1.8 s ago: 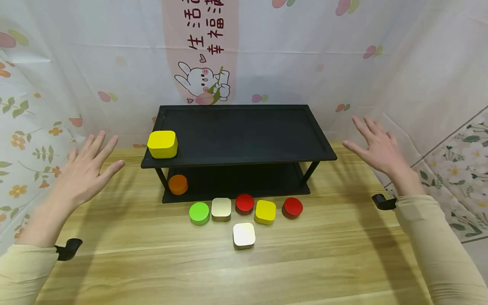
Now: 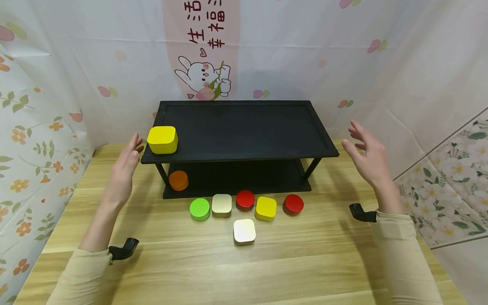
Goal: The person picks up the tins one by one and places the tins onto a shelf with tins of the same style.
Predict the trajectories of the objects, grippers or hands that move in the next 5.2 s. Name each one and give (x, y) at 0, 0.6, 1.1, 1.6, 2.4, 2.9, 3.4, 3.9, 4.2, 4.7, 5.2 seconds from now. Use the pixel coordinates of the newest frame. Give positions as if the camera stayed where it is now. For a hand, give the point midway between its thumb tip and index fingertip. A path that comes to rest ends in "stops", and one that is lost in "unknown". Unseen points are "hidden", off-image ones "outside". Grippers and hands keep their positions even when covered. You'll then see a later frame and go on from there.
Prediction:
left hand: (137, 142) (144, 145) stops

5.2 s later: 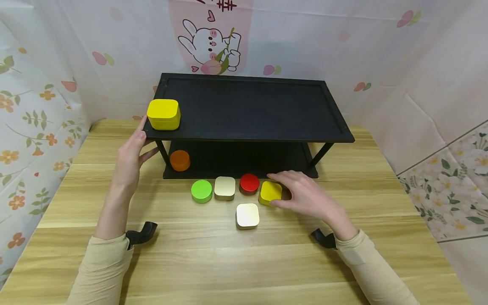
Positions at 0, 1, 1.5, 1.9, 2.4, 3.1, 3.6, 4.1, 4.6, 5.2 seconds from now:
yellow square tin: (271, 193) (271, 192) (271, 192) (271, 191) (271, 190) (267, 185) (262, 180) (242, 172) (231, 161) (222, 141)
right hand: (272, 192) (270, 194) (270, 193) (270, 191) (271, 190) (266, 185) (262, 180) (242, 172) (231, 162) (224, 140)

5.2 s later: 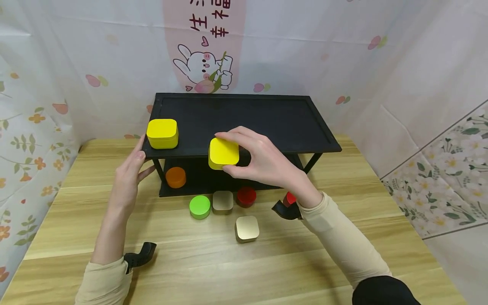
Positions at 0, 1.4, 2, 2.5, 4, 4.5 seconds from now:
yellow square tin: (223, 154) (213, 133) stops
right hand: (223, 154) (212, 131) (210, 131) (209, 130) (244, 148) (249, 161)

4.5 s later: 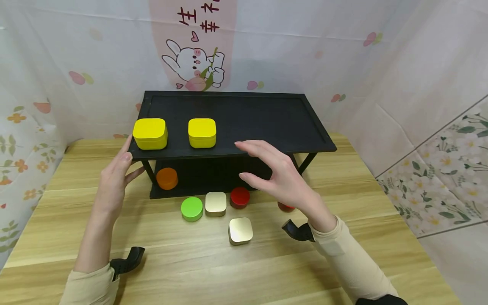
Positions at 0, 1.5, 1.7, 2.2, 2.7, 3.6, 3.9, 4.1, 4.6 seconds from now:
right hand: (241, 163) (244, 200) (243, 203) (243, 212) (243, 222) (242, 233) stops

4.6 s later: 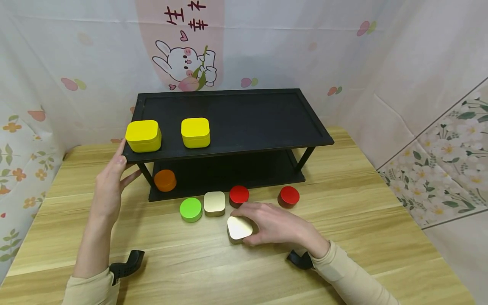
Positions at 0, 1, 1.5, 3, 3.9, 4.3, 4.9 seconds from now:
gold square tin: (239, 228) (239, 218) (242, 209) (246, 181) (250, 151) (247, 139) (245, 131)
right hand: (240, 229) (239, 220) (241, 211) (246, 182) (250, 151) (247, 140) (246, 131)

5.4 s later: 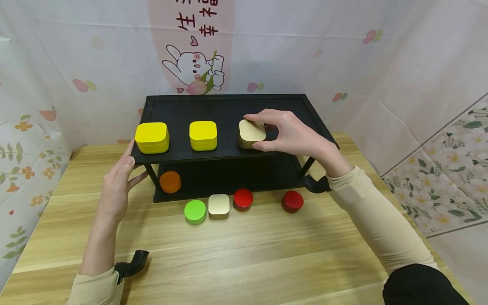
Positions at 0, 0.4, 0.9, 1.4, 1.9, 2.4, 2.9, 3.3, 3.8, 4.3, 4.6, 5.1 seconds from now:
right hand: (252, 132) (251, 131) (251, 132) (252, 130) (256, 129) (264, 129) (269, 137) (270, 153) (260, 170) (248, 179) (242, 184) (232, 192)

